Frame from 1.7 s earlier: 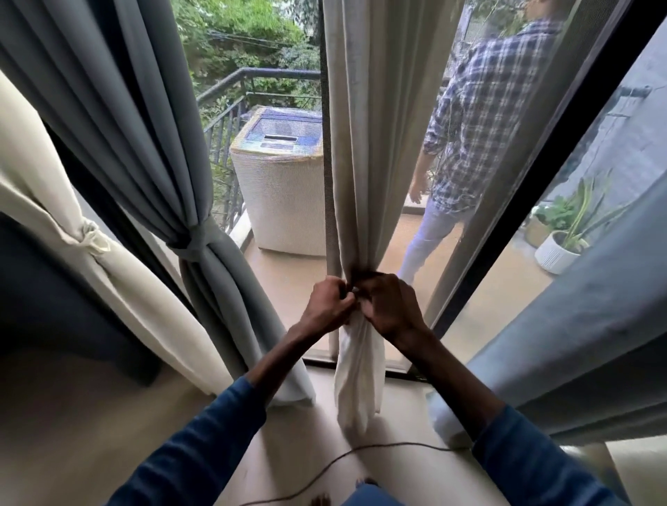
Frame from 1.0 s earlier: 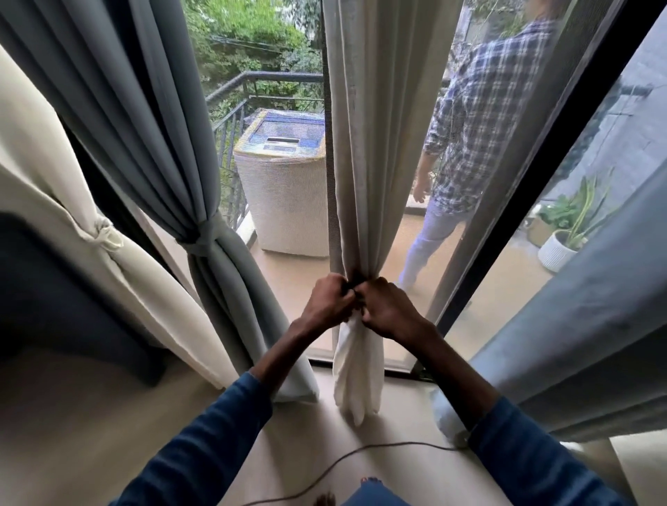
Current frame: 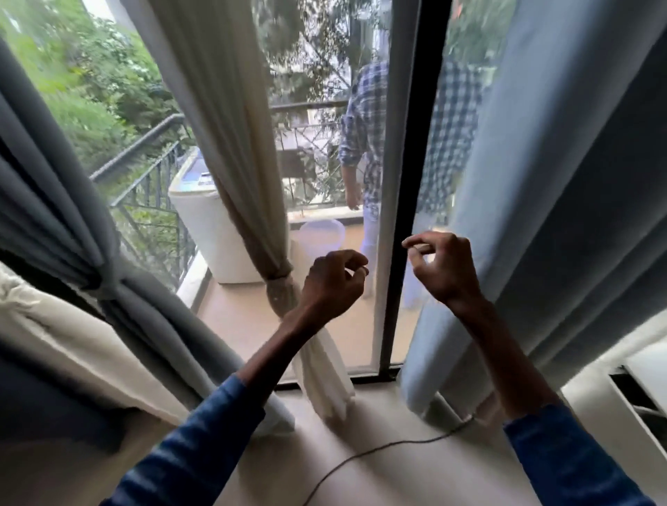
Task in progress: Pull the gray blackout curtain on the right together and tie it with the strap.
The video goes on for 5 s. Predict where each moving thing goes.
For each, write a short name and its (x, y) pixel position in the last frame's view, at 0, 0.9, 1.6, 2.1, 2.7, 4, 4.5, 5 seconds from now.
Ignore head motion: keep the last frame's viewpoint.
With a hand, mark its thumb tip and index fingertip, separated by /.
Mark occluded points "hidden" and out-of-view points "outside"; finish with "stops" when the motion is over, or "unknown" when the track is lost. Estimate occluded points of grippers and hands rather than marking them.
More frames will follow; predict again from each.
gray blackout curtain: (552, 198) (552, 198) (552, 198) outside outside outside outside outside
left hand: (363, 270)/(366, 264) outside unknown
right hand: (413, 249)/(403, 247) outside unknown

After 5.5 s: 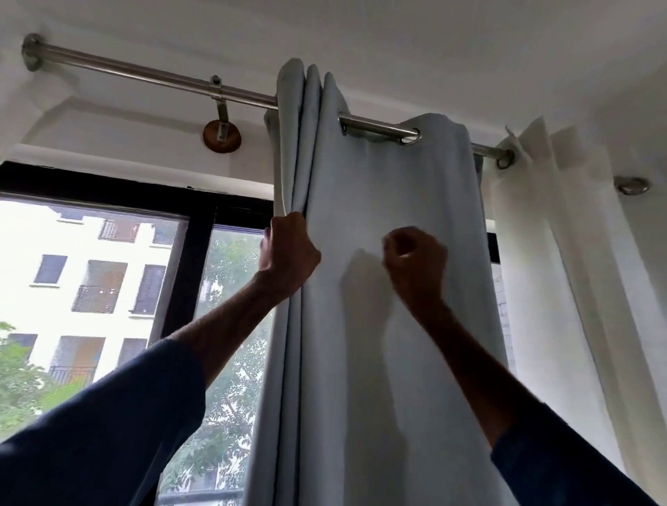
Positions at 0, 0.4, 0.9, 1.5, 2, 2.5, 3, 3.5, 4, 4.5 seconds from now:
gray blackout curtain: (380, 323) (375, 305) (327, 307) (312, 335) (321, 338) (315, 346) (306, 352) (296, 368) (303, 382) (311, 430)
left hand: (304, 245)/(301, 242) (305, 246)/(304, 243) (305, 226)/(303, 195) (310, 255)/(301, 218) (295, 254)/(299, 217) (310, 256)/(291, 259) (292, 243)/(279, 263) (293, 231)/(281, 260) (313, 267)/(294, 259) (303, 406)/(284, 402)
right hand: (385, 241)/(387, 241) (434, 229)/(444, 235) (322, 214)/(324, 222) (325, 264)/(320, 256) (311, 251)/(330, 272) (328, 261)/(338, 274) (313, 241)/(326, 259) (305, 266)/(311, 282) (313, 297)/(322, 261) (316, 415)/(308, 371)

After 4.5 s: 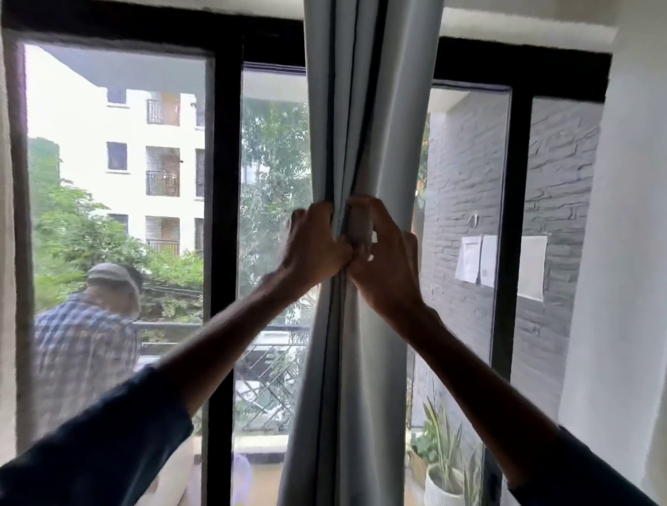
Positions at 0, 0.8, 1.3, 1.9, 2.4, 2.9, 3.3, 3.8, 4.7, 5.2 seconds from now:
gray blackout curtain: (356, 261) (353, 373) (353, 426) (347, 484) (344, 501) outside outside outside stops
left hand: (349, 237)/(331, 233) (348, 372)/(341, 349) (353, 457)/(337, 453) outside outside outside outside outside outside outside
right hand: (361, 242)/(353, 201) (348, 334)/(366, 351) (357, 448)/(352, 444) outside outside outside outside outside outside outside

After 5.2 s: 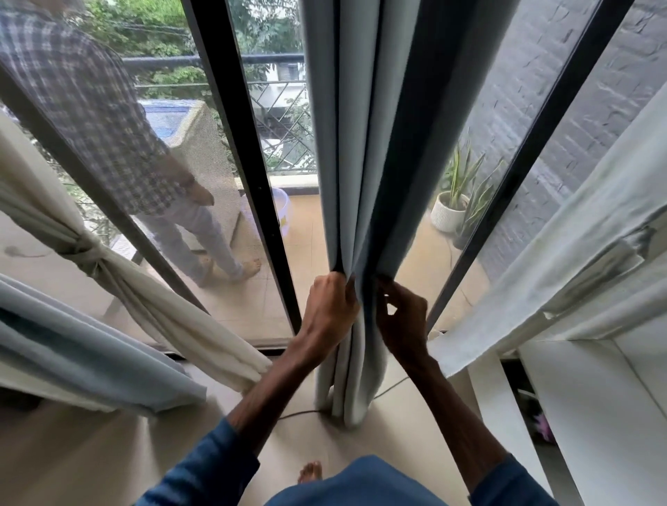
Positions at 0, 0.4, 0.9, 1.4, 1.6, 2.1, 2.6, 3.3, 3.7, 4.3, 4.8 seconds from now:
gray blackout curtain: (370, 198) (372, 199) (374, 200) (369, 203) (371, 205) (375, 213) (373, 215) (347, 212) (357, 212) (348, 206) (353, 205)
gray curtain strap: hidden hidden hidden hidden hidden hidden hidden hidden (394, 355) (435, 283) (430, 307)
left hand: (352, 274)/(347, 302) (365, 280)/(362, 302) (353, 288)/(353, 304) (359, 273)/(345, 299) (343, 278)/(335, 295) (357, 298)/(343, 267) (362, 289)/(345, 294) (317, 291)/(295, 313) (325, 291)/(301, 311) (318, 278)/(299, 297) (331, 271)/(312, 289)
right hand: (381, 295)/(375, 279) (363, 297)/(357, 289) (361, 304)/(357, 301) (354, 309)/(347, 298) (376, 298)/(376, 298) (355, 308)/(356, 297) (354, 325)/(345, 312) (375, 296)/(374, 289) (390, 323)/(375, 305) (422, 281)/(415, 286) (403, 295)/(391, 273)

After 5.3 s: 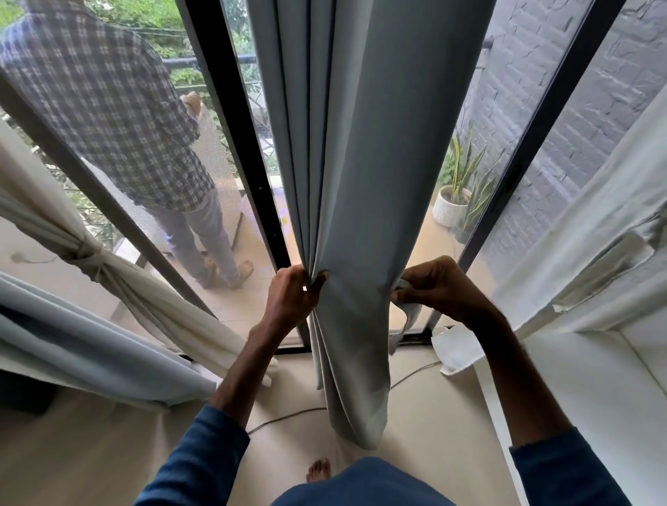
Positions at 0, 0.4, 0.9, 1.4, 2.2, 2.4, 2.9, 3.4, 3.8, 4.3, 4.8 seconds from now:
gray blackout curtain: (356, 198) (359, 200) (366, 203) (366, 206) (359, 201) (354, 199) (372, 198) (361, 197) (361, 198) (354, 195) (365, 194)
gray curtain strap: (409, 305) (434, 325) (427, 307) (379, 353) (311, 323) (317, 340) (336, 343) (311, 332) (320, 343) (314, 292) (327, 298)
left hand: (328, 269)/(303, 293) (333, 271)/(306, 293) (333, 271)/(308, 292) (333, 279)/(327, 275) (332, 276)/(328, 267) (334, 275)/(328, 279) (351, 284)/(330, 298) (344, 279)/(320, 294) (334, 295)/(315, 304) (274, 291)/(290, 291) (310, 276)/(313, 269)
right hand: (395, 295)/(389, 285) (392, 291)/(392, 294) (412, 303)/(409, 310) (381, 393)/(365, 393) (311, 321)/(316, 338) (328, 319)/(330, 332) (339, 316)/(339, 324) (317, 324)/(321, 317) (356, 299)/(382, 231) (340, 305)/(338, 267) (349, 314)/(342, 283)

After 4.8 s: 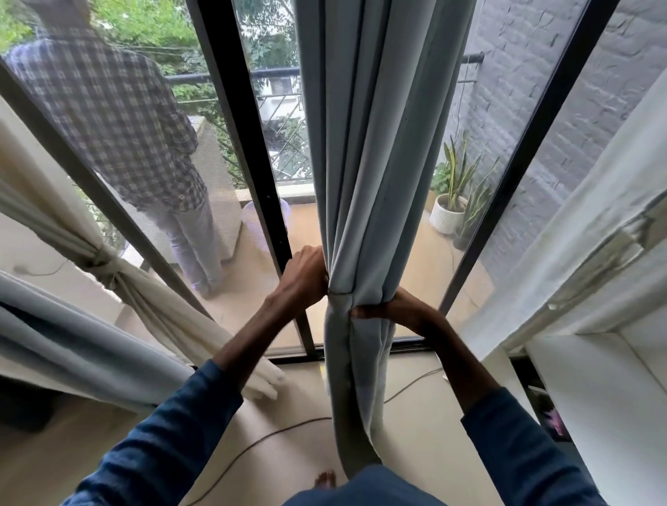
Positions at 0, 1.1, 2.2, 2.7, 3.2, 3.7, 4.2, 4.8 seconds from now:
gray blackout curtain: (373, 198) (358, 204) (366, 190) (374, 189) (380, 190) (388, 187) (382, 187) (382, 185)
gray curtain strap: (339, 299) (389, 280) (364, 285) (363, 279) (341, 266) (358, 270) (360, 263) (354, 268)
left hand: (321, 278)/(324, 271) (368, 277)/(360, 251) (368, 242)/(356, 269) (342, 256)/(349, 260) (347, 268)/(354, 264) (365, 263)/(366, 276) (358, 269)/(363, 261) (353, 264)/(357, 255)
right hand: (360, 314)/(352, 285) (385, 274)/(368, 266) (366, 304)/(368, 285) (359, 290)/(355, 271) (345, 276)/(336, 254) (366, 265)/(369, 258) (359, 263)/(368, 263) (350, 263)/(350, 258)

